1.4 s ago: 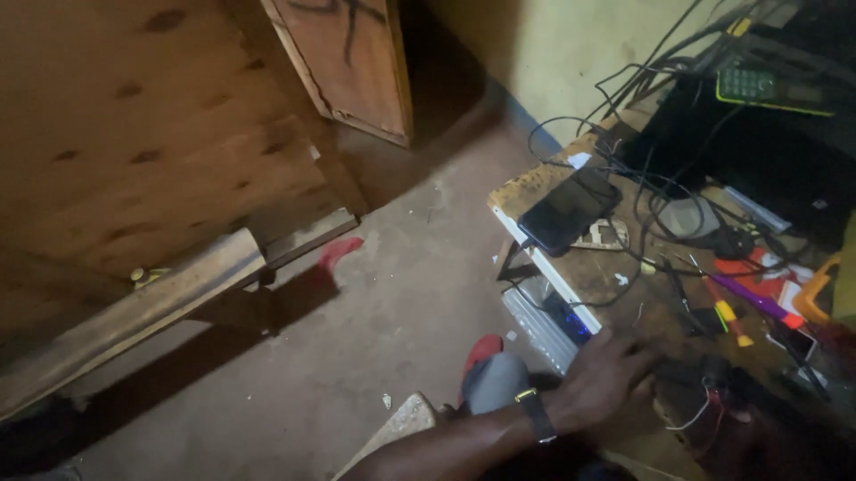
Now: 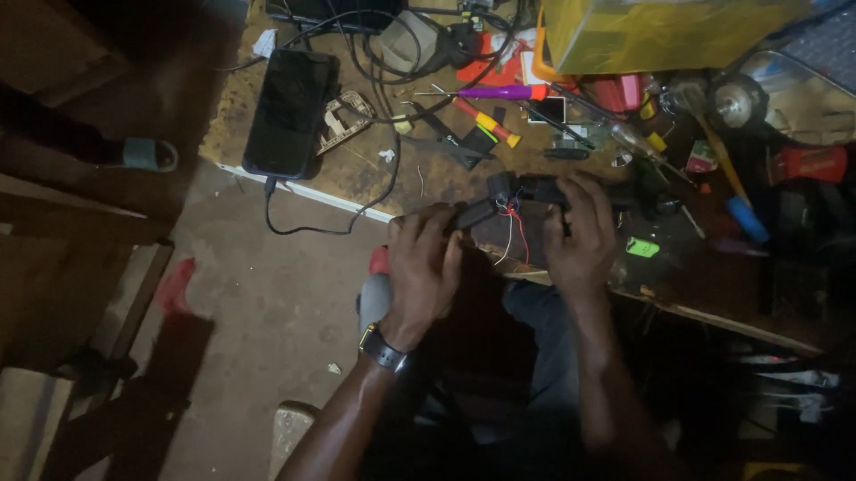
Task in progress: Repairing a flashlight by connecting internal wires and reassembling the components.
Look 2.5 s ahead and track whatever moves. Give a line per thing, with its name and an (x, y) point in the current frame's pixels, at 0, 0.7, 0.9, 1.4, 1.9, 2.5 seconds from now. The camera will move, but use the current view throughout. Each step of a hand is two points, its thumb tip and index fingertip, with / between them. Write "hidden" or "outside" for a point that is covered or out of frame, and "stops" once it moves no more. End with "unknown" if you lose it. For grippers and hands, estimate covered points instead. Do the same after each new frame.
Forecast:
black flashlight part with exposed wires: (477, 211) (468, 209) (467, 208) (452, 207) stops
black flashlight casing: (551, 190) (538, 193) (541, 191) (540, 204) (552, 192) (549, 189)
left hand: (460, 233)/(458, 210) (459, 237)/(456, 211) (460, 236)/(455, 212) (441, 226)/(435, 205) stops
right hand: (556, 203)/(561, 177) (542, 207)/(545, 177) (551, 202)/(548, 171) (537, 217)/(544, 183) (550, 201)/(553, 162) (547, 172)/(535, 159)

